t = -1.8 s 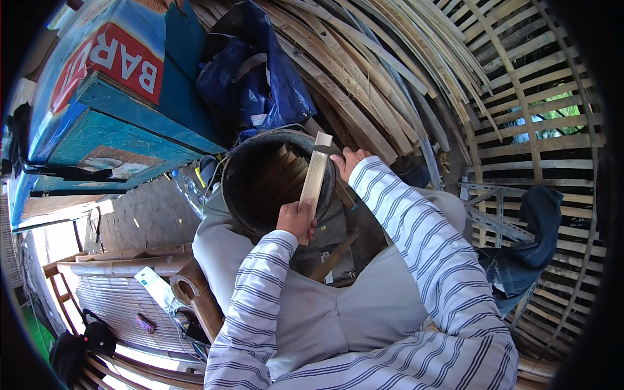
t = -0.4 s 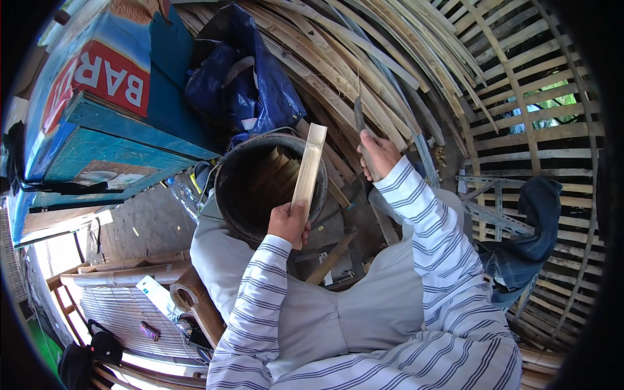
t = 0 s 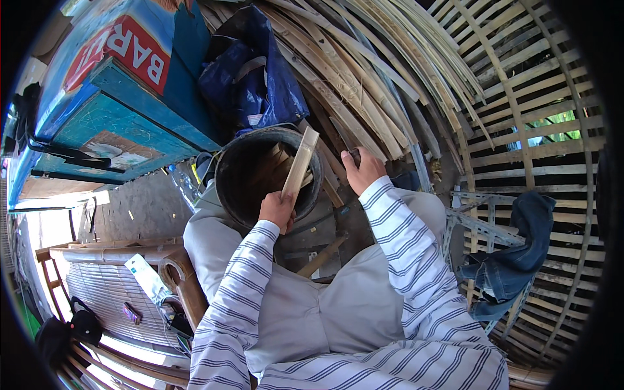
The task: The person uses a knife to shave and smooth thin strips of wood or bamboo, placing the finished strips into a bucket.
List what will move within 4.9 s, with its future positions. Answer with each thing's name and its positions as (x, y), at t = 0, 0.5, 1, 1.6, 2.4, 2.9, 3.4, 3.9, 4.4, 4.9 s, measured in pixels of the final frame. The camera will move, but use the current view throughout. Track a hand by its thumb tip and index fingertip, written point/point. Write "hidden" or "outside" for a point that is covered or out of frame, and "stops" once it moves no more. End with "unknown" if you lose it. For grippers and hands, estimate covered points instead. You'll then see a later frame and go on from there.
short flat bamboo strip: (298, 169) (304, 165) (304, 166) (299, 168) (301, 164) (303, 164) (305, 162) (312, 163) (314, 170) (313, 168)
knife with wooden handle: (349, 148) (303, 176) (317, 149) (361, 153) (323, 151) (368, 139) (330, 169) (310, 180) (350, 152) (332, 160)
left hand: (291, 190)/(293, 203) (294, 189)/(292, 197) (299, 184)/(296, 191) (283, 198)/(280, 204) (294, 185)/(288, 189) (292, 192)/(286, 197) (299, 197)/(294, 196) (303, 193)/(299, 201) (305, 198)/(300, 210) (307, 196)/(302, 206)
right hand: (345, 155)/(356, 156) (310, 182)/(321, 175) (319, 156)/(332, 153) (349, 159)/(359, 165) (321, 160)/(335, 155) (362, 138)/(374, 140) (332, 177)/(345, 172) (318, 184)/(335, 180) (345, 154)/(358, 158) (333, 170)/(349, 166)

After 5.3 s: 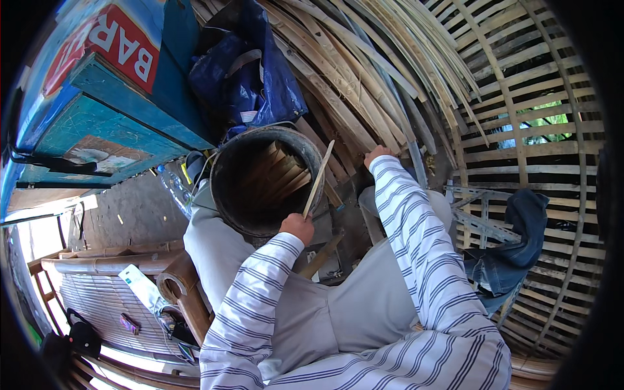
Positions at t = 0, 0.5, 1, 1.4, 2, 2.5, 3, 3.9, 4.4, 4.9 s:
short flat bamboo strip: (318, 180) (305, 171) (293, 173) (287, 170) (313, 179) (310, 177) (308, 186) (304, 220) (258, 169) (250, 161)
knife with wooden handle: (338, 156) (347, 153) (353, 174) (313, 167) (330, 158) (326, 155) (321, 163) (305, 186) (327, 180) (334, 190)
left hand: (308, 211)/(304, 221) (294, 201)/(289, 214) (301, 190)/(310, 200) (308, 193)/(304, 194) (288, 189)/(290, 188) (274, 188)/(266, 196) (246, 190)/(242, 187) (256, 202)/(264, 180) (234, 206)/(220, 197) (243, 200)/(223, 192)
right hand: (365, 153)/(377, 153) (349, 163)/(363, 164) (338, 178)/(338, 188) (309, 198)/(319, 189) (320, 189)/(327, 175) (320, 188)/(327, 169) (321, 195)/(328, 171) (314, 223)/(317, 194) (333, 202)/(341, 195) (340, 211)/(347, 204)

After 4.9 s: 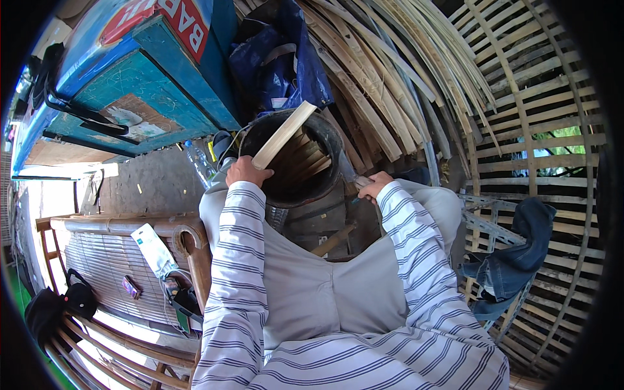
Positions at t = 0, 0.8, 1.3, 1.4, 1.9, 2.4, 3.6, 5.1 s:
short flat bamboo strip: (280, 138) (293, 122) (304, 128) (308, 130) (325, 146) (315, 149) (321, 152) (322, 142)
knife with wooden handle: (353, 176) (337, 171) (330, 173) (334, 170) (359, 152) (361, 151) (351, 162) (327, 171)
left hand: (269, 173)/(250, 164) (317, 160)/(309, 157) (322, 167)/(311, 164) (322, 169)/(308, 164) (327, 178)/(312, 171) (314, 169)/(313, 171) (326, 173)/(328, 178) (327, 179)/(322, 181)
right hand: (357, 196)/(364, 191) (341, 193)/(345, 191) (335, 196)/(340, 193) (338, 192)/(344, 187) (357, 158)/(370, 162) (359, 159)/(362, 169) (350, 165)/(358, 165) (335, 176)/(346, 175)

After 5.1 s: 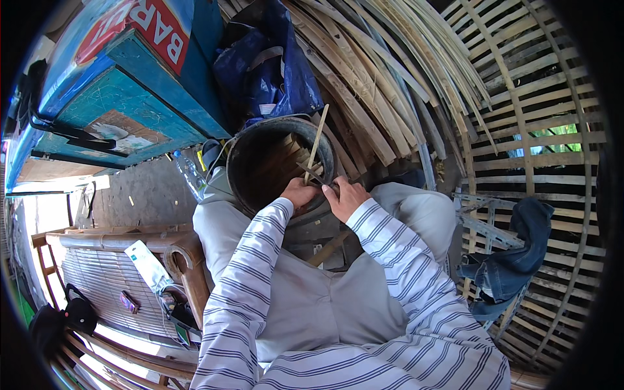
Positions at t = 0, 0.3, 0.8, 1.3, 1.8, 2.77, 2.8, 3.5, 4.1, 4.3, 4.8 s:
short flat bamboo strip: (315, 149) (319, 147) (318, 150) (321, 149) (328, 151) (326, 155) (327, 154) (325, 152) (316, 145) (318, 145) (328, 155)
knife with wooden handle: (321, 180) (320, 183) (316, 188) (320, 185) (349, 158) (338, 153) (341, 150) (346, 122) (332, 170) (323, 183) (339, 147)
left hand: (321, 189)/(316, 189) (324, 184)/(322, 178) (316, 192)/(317, 186) (319, 192)/(319, 187) (326, 195)/(319, 196) (323, 196)/(319, 196) (323, 195)/(319, 195) (323, 194)/(319, 194) (314, 186)/(309, 185) (323, 180)/(323, 174) (323, 197)/(319, 197)
right hand: (328, 186)/(340, 184) (322, 189)/(336, 190) (321, 196)/(334, 194) (323, 194)/(336, 193) (351, 161)/(361, 163) (340, 163)/(352, 163) (342, 159)/(354, 160) (348, 129)/(359, 131) (338, 176)/(352, 176) (327, 188)/(342, 187) (343, 153)/(355, 153)

